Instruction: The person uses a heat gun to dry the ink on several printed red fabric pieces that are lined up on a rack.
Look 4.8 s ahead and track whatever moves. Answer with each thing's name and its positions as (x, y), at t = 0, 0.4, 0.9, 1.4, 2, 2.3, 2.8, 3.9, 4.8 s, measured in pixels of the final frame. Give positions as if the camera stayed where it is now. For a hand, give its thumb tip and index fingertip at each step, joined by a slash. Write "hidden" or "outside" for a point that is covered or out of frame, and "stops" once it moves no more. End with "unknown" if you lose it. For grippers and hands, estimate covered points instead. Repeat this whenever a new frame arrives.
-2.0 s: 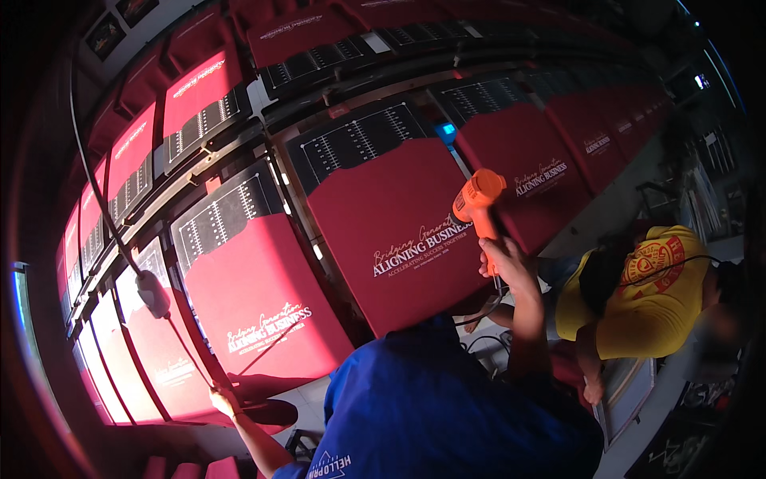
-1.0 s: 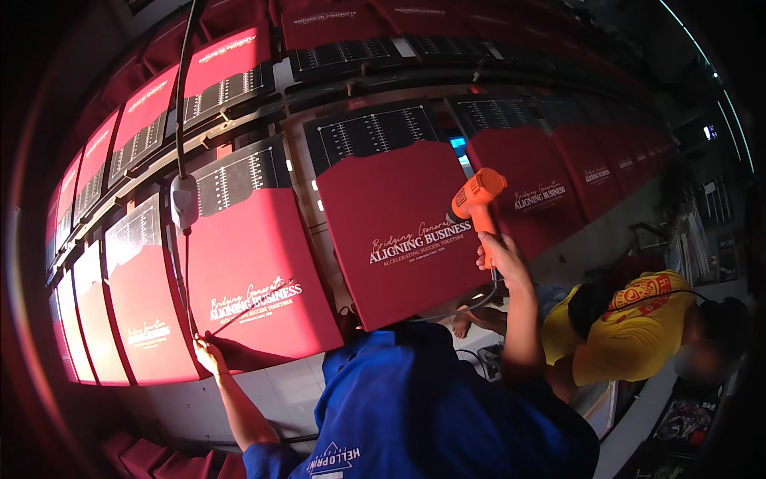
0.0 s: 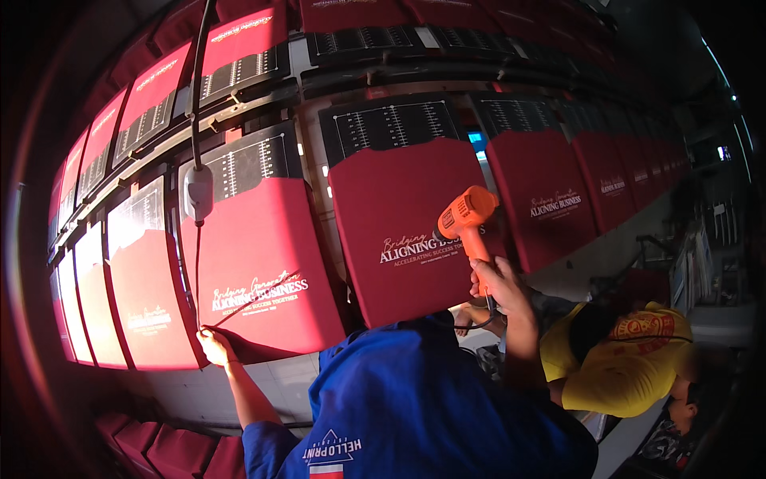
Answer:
orange heat gun: (468, 218) (453, 220) (449, 224) (434, 226) (419, 229) (404, 237) (406, 220) (437, 244) (470, 239)
power cord with white socket: (197, 192) (197, 187) (198, 175) (209, 175) (207, 171) (220, 168) (217, 166) hidden (194, 172)
right hand: (473, 261)/(472, 266) (466, 262)/(464, 269) (457, 269)/(458, 274) (445, 271)/(448, 278) (435, 273)/(439, 278) (424, 281)/(429, 285) (418, 271)/(423, 276) (453, 291)/(456, 295) (479, 284)/(479, 288)

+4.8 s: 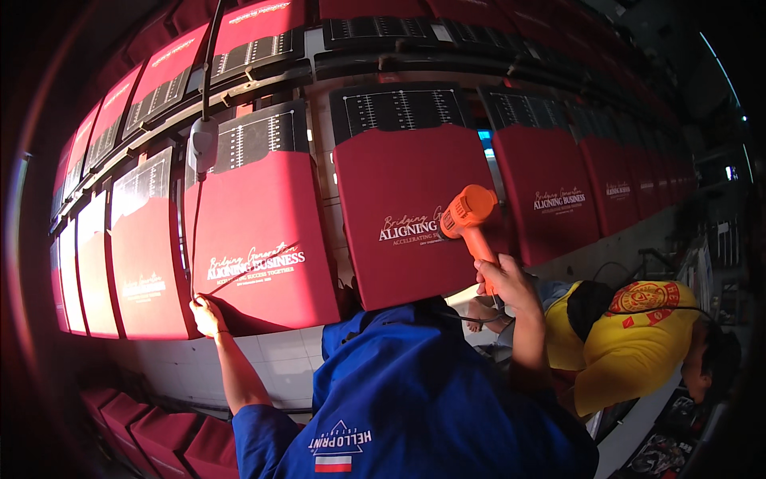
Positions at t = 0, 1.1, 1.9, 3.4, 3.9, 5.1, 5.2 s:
orange heat gun: (469, 218) (512, 217) (277, 236) (262, 242) (245, 248) (215, 254) (214, 255)
power cord with white socket: (202, 145) (164, 175) (42, 285) (103, 198) (108, 198) (121, 197) (125, 195)
left hand: (197, 293)/(196, 300) (185, 318)/(187, 322) (110, 343)/(114, 346) (128, 318)/(129, 322) stops
right hand: (477, 264)/(477, 269) (511, 257)/(508, 261) (284, 294)/(289, 287) (264, 301)/(271, 294) (253, 304)/(258, 307) (221, 308)/(229, 308) (218, 308)/(226, 308)

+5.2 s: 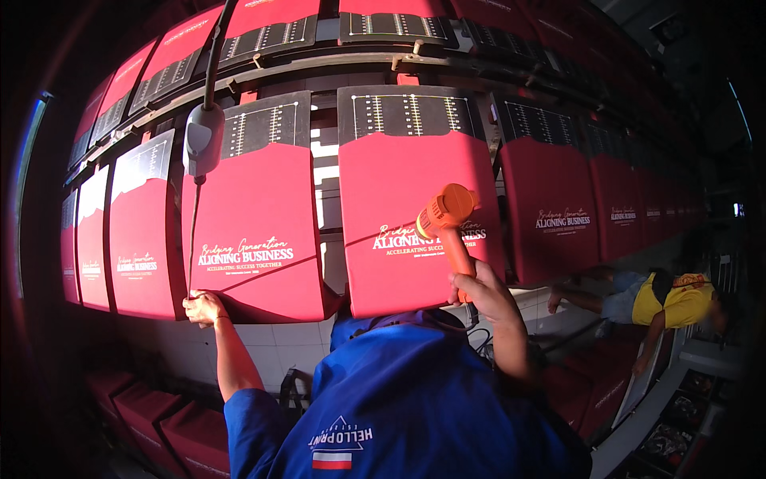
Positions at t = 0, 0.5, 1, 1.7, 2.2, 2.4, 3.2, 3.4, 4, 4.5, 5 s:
orange heat gun: (448, 219) (435, 213) (419, 221) (406, 215) (393, 215) (403, 207) (420, 236) (433, 235) (464, 236) (488, 237) (513, 237)
power cord with white socket: (203, 139) (226, 123) (243, 111) (252, 101) (253, 102) (254, 99) (239, 104) (238, 107) (219, 114) (232, 102) (244, 117)
left hand: (191, 290)/(185, 300) (192, 289)/(185, 298) (195, 289)/(187, 296) (195, 291)/(187, 297) (194, 291)/(187, 298) (195, 288)/(187, 296) (192, 289)/(185, 296) (193, 286)/(187, 295) (191, 287)/(184, 296) (193, 281)/(185, 283) (213, 272)/(205, 265)
right hand: (452, 276)/(452, 276) (436, 271)/(436, 270) (436, 278)/(435, 278) (417, 276)/(416, 271) (410, 275)/(409, 270) (411, 267)/(412, 266) (427, 297)/(428, 292) (435, 295)/(437, 291) (464, 294)/(463, 290) (484, 289)/(482, 288) (503, 288)/(501, 287)

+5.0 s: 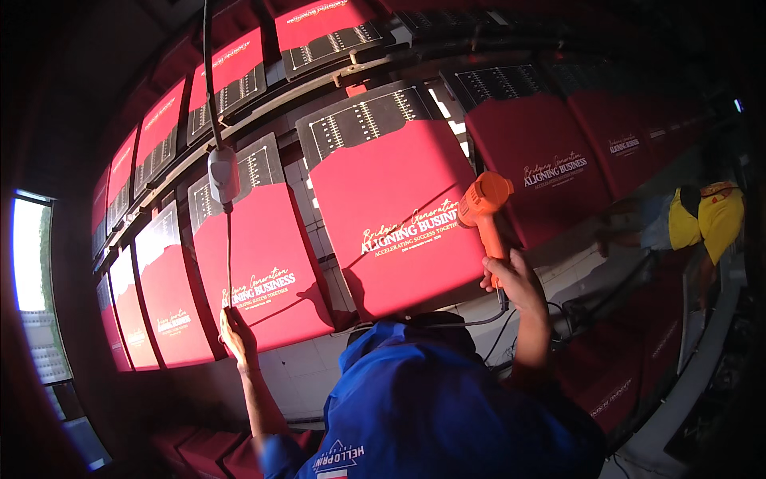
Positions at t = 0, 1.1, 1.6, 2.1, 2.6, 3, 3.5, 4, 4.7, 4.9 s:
orange heat gun: (483, 206) (248, 263) (260, 269) (247, 269) (234, 274) (225, 280) (222, 277) (212, 285) (205, 290) (202, 288)
power cord with white socket: (223, 175) hidden (74, 325) (112, 291) (120, 264) (115, 259) (121, 258) (113, 246) (122, 235) (130, 230)
left hand: (233, 311)/(226, 307) (102, 386)/(98, 384) (129, 363)/(130, 363) (165, 354)/(167, 357) (169, 350)/(165, 356) stops
right hand: (486, 261)/(487, 260) (256, 310)/(265, 311) (264, 314)/(274, 313) (256, 315)/(263, 314) (246, 318)/(254, 320) (238, 321)/(245, 323) (235, 318)/(243, 322) (226, 328)/(232, 327) (222, 328)/(228, 328) (218, 329)/(224, 329)

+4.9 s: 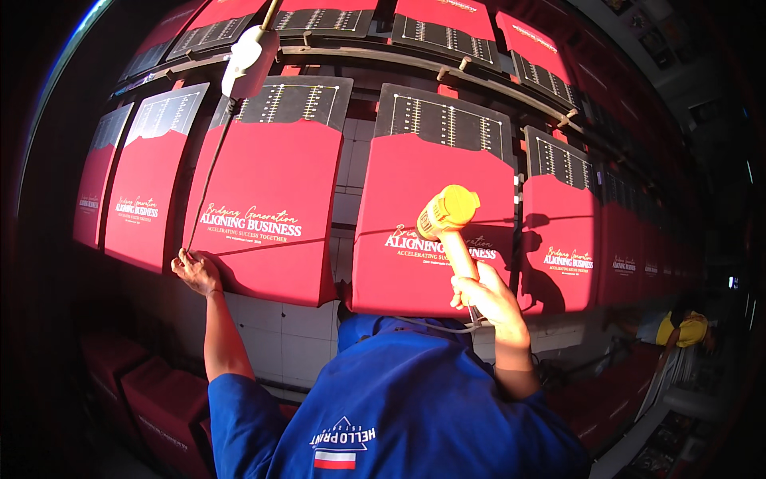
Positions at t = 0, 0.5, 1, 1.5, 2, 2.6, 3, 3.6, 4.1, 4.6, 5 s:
orange heat gun: (449, 219) (438, 212) (415, 217) (423, 235) (436, 236) (462, 243) (479, 245) (512, 252) (523, 258) (476, 254) (341, 230)
power cord with white socket: (249, 63) (253, 55) (244, 58) (248, 63) (248, 53) (255, 57) (250, 55) (264, 46) (253, 49) (226, 62) hidden
left hand: (190, 251)/(182, 250) (194, 254)/(186, 248) (190, 255)/(182, 251) (188, 252)/(180, 250) (190, 251)/(182, 248) (191, 250)/(184, 250) (190, 253)/(181, 252) (192, 250)/(183, 248) (191, 248)/(182, 247) (158, 266)/(154, 267) (82, 270)/(82, 273)
right hand: (457, 280)/(455, 282) (447, 274)/(447, 274) (435, 276)/(433, 274) (443, 294)/(446, 295) (447, 297)/(449, 298) (468, 302)/(470, 304) (480, 302)/(480, 303) (498, 301)/(496, 305) (507, 299)/(504, 302) (468, 313)/(464, 299) (340, 295)/(341, 288)

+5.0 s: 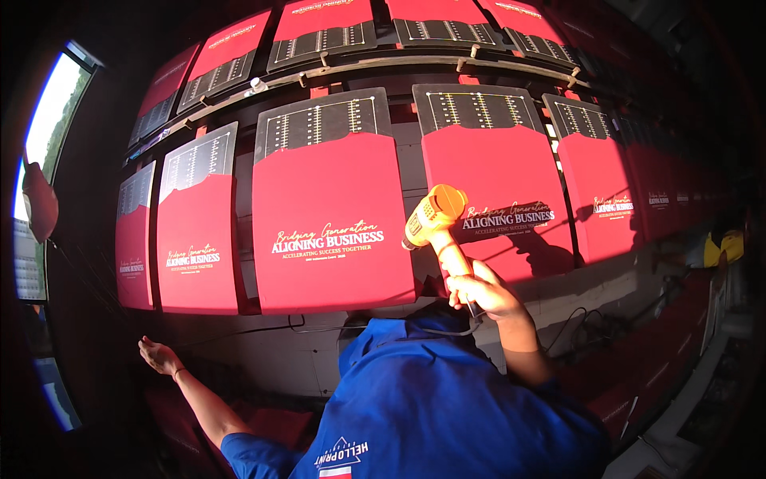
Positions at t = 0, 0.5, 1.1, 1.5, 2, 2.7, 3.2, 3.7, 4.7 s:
orange heat gun: (437, 220) (379, 209) (373, 215) (356, 204) (341, 209) (311, 213) (293, 216) (283, 215) (252, 228)
power cord with white socket: (40, 201) (77, 179) (109, 165) (103, 153) stops
left hand: (144, 336)/(143, 339) (109, 312)/(108, 316) (165, 292)/(169, 296) (166, 296)/(159, 295) (190, 290)/(182, 296) stops
right hand: (452, 278)/(448, 273) (376, 266)/(379, 262) (367, 270)/(374, 270) (353, 261)/(358, 260) (346, 268)/(353, 262) (326, 269)/(332, 268) (308, 275)/(313, 274) (298, 274)/(303, 275) (269, 279)/(278, 276)

